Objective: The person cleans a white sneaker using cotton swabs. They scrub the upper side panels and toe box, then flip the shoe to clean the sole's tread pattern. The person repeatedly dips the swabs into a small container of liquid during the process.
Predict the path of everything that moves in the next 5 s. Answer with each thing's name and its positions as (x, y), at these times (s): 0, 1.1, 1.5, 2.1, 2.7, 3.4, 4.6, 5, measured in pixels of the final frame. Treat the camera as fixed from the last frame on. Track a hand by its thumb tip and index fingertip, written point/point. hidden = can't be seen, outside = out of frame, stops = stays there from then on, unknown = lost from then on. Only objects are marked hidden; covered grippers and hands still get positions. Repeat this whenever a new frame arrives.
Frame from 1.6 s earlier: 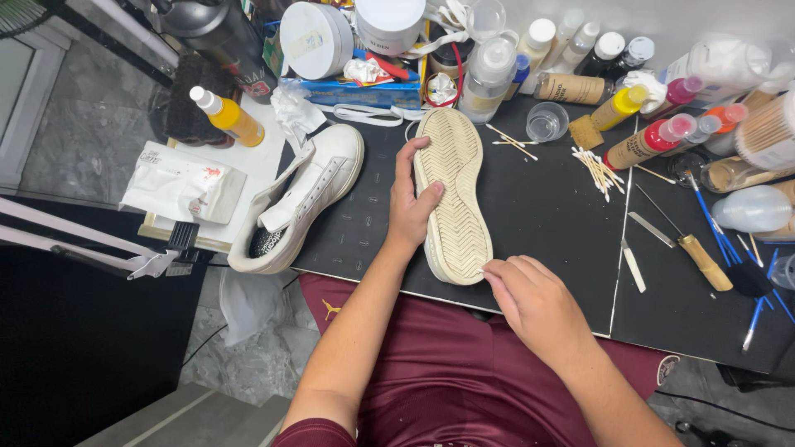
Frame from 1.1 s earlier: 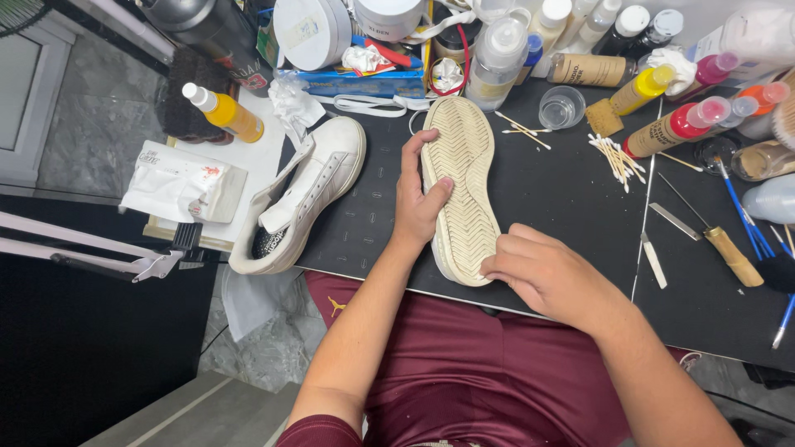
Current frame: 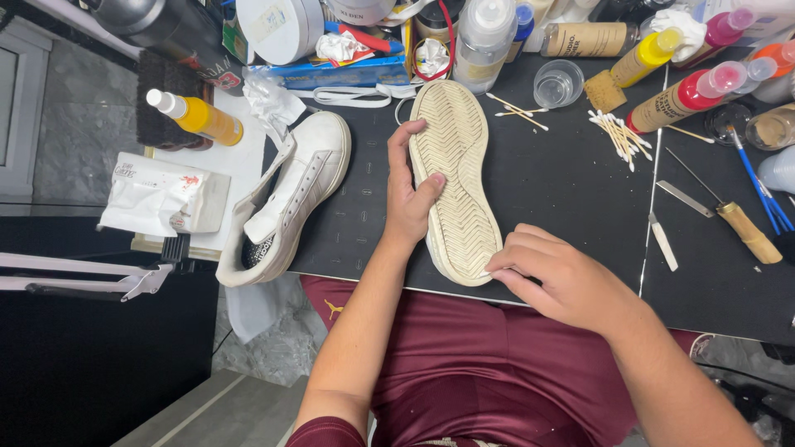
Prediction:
white sneaker with cream herringbone sole: (456, 183) (551, 188) (490, 218) (472, 205) (481, 202) (480, 204) (465, 204) (479, 203)
wooden cotton swab: (486, 273) hidden hidden (565, 77) (567, 80) (531, 142) (502, 113) (507, 114)
left hand: (441, 178)/(420, 123) (454, 159)/(492, 113) (497, 155)/(503, 117) (449, 113)/(501, 110) (455, 118)/(506, 108) (455, 114)/(505, 115) (431, 103)/(479, 109) (459, 110)/(501, 113)
right hand: (498, 279)/(495, 270) (543, 258)/(612, 239) (498, 279)/(535, 254) (567, 83)/(573, 79) (579, 81)/(586, 78) (522, 144)/(529, 136) (504, 130)/(516, 128) (511, 127)/(517, 122)

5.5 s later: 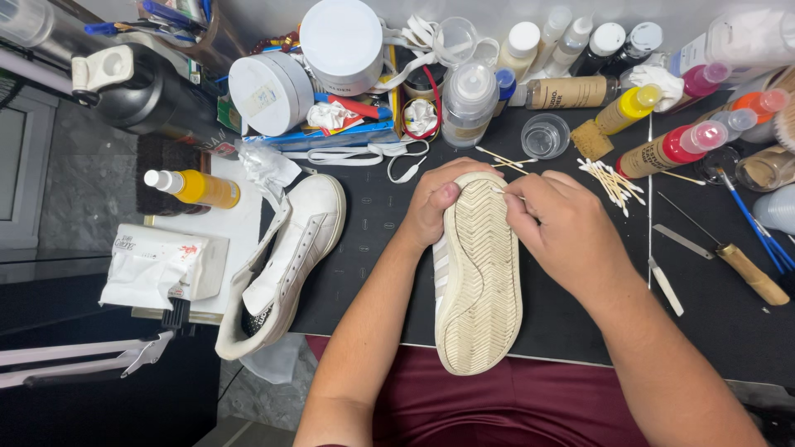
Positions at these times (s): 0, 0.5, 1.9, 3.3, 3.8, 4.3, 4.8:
wooden cotton swab: (502, 190) hidden hidden (578, 179) (524, 165) stops
left hand: (453, 185)/(494, 177) (446, 168)/(494, 175) (455, 170)/(494, 176) (445, 176)/(496, 180) stops
right hand: (507, 203)/(514, 196) (493, 211)/(493, 198) (476, 207)/(488, 205) (578, 181)/(580, 174) (537, 191)/(552, 170) (599, 188)/(606, 175) (590, 180)/(596, 171)

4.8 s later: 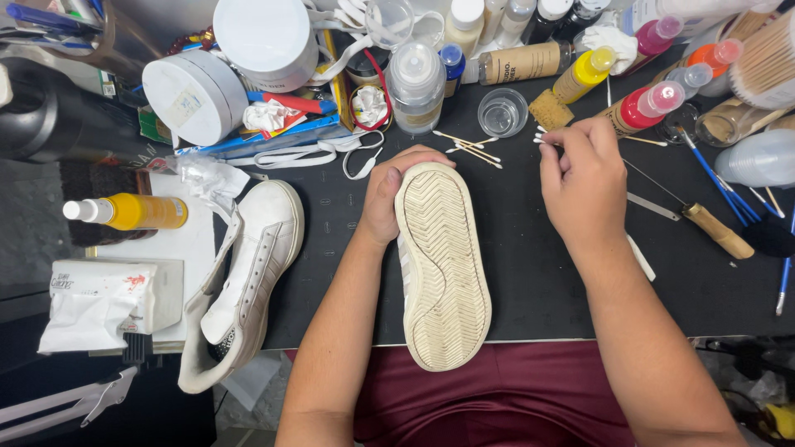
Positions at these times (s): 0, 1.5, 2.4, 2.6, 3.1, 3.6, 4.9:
wooden cotton swab: (547, 143) (479, 196) (461, 192) (452, 187) (461, 190) (469, 193) (425, 206)
left hand: (391, 171)/(448, 166) (389, 168)/(446, 164) (393, 168)/(444, 160) (395, 168)/(445, 164) (399, 168)/(445, 162) (399, 168)/(445, 162) (406, 167)/(447, 162)
right hand: (545, 151)/(550, 141) (484, 205)/(477, 192) (458, 201)/(464, 192) (450, 195)/(456, 186) (455, 194)/(459, 188) (463, 197)/(467, 191) (430, 218)/(437, 211)

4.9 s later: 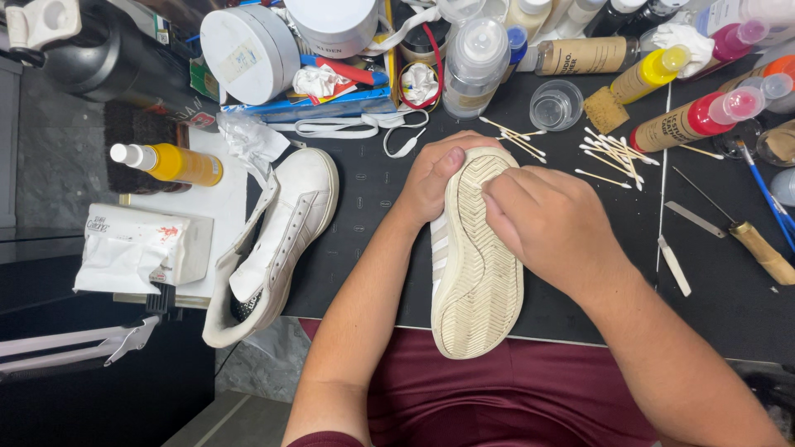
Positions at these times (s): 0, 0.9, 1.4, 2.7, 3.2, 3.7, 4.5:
wooden cotton swab: (482, 190) (549, 191) (544, 198) (525, 187) (528, 191) (536, 195) (513, 176)
right hand: (484, 203)/(495, 197) (537, 189)/(537, 185) (535, 200)/(535, 193) (512, 188)/(520, 185) (518, 193)/(527, 193) (526, 196)/(536, 195) (522, 186)/(524, 175)

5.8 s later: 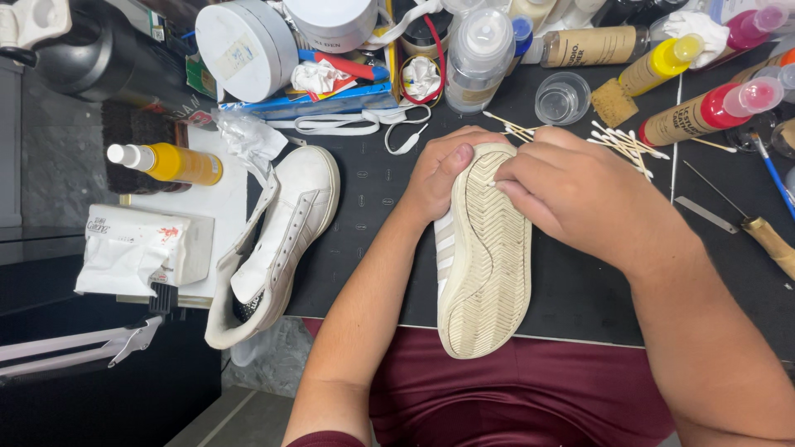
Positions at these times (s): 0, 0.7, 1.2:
right hand: (505, 195)/(509, 181) (497, 203)/(504, 199) (497, 197)/(506, 194)

